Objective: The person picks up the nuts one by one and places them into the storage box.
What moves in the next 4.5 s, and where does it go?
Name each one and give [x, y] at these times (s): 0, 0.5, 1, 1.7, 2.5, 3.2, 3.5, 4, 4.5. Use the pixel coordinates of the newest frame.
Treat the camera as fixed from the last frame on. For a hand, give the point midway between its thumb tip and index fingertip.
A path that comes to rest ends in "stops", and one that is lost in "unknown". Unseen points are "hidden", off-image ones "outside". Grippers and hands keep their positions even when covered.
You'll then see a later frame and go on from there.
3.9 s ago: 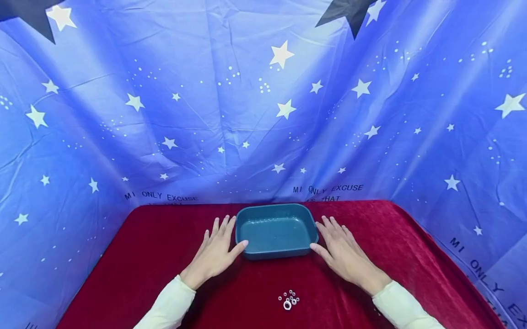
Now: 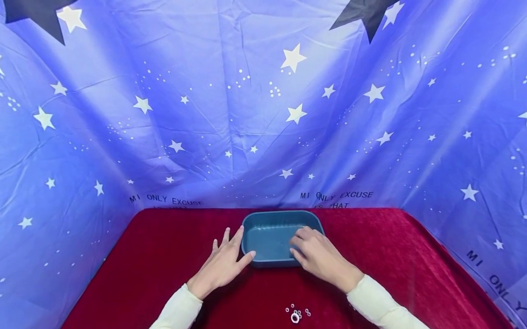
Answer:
right hand: [298, 250] [301, 275] [305, 300] [312, 317] [312, 317] [309, 260] [306, 243] [299, 245] [295, 245]

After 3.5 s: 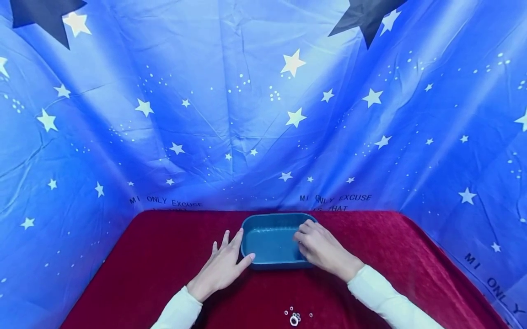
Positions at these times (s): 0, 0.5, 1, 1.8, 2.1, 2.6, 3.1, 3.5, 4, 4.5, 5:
large silver nut: [294, 321] [294, 321] [294, 321] [294, 321] [294, 321] [293, 309] [295, 267] [297, 257] [299, 248] [292, 242] [288, 241]
right hand: [305, 245] [298, 247] [294, 247] [300, 326] [301, 328] [297, 312] [298, 270] [301, 260] [302, 250] [296, 244] [293, 243]

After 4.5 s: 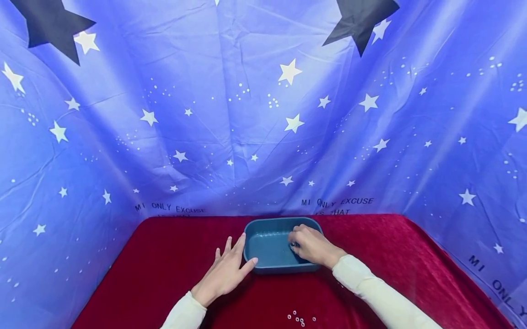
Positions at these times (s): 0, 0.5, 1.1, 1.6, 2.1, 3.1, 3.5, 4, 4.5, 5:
right hand: [298, 247] [294, 246] [292, 244] [293, 267] [295, 280] [291, 316] [291, 323] [296, 325] [291, 298] [287, 267]

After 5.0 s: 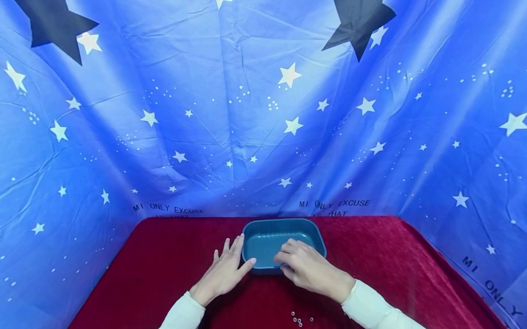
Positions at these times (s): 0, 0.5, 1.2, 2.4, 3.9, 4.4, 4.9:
right hand: [286, 267] [284, 247] [281, 249] [290, 279] [300, 324] [293, 294] [293, 257]

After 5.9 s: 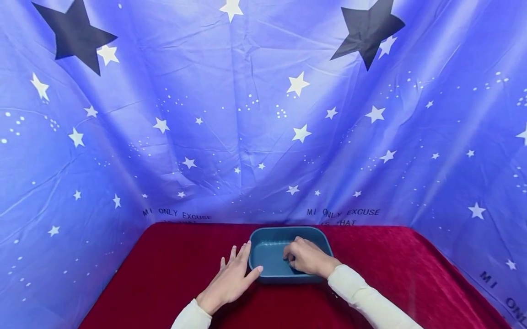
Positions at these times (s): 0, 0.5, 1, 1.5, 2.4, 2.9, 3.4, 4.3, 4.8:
right hand: [295, 262] [294, 259] [304, 296] [312, 326] outside outside [294, 285] [281, 261] [281, 261]

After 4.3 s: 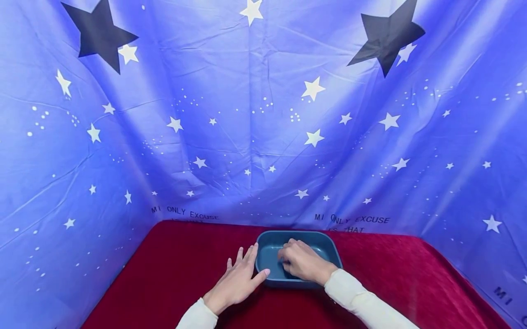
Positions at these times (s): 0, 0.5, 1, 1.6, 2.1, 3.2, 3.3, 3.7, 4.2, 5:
small silver nut: hidden hidden hidden outside hidden [307, 319] [305, 309] [301, 269] [294, 262] hidden
right hand: [289, 265] [289, 265] [301, 272] [312, 315] outside [309, 320] [308, 310] [305, 273] [300, 265] [301, 265]

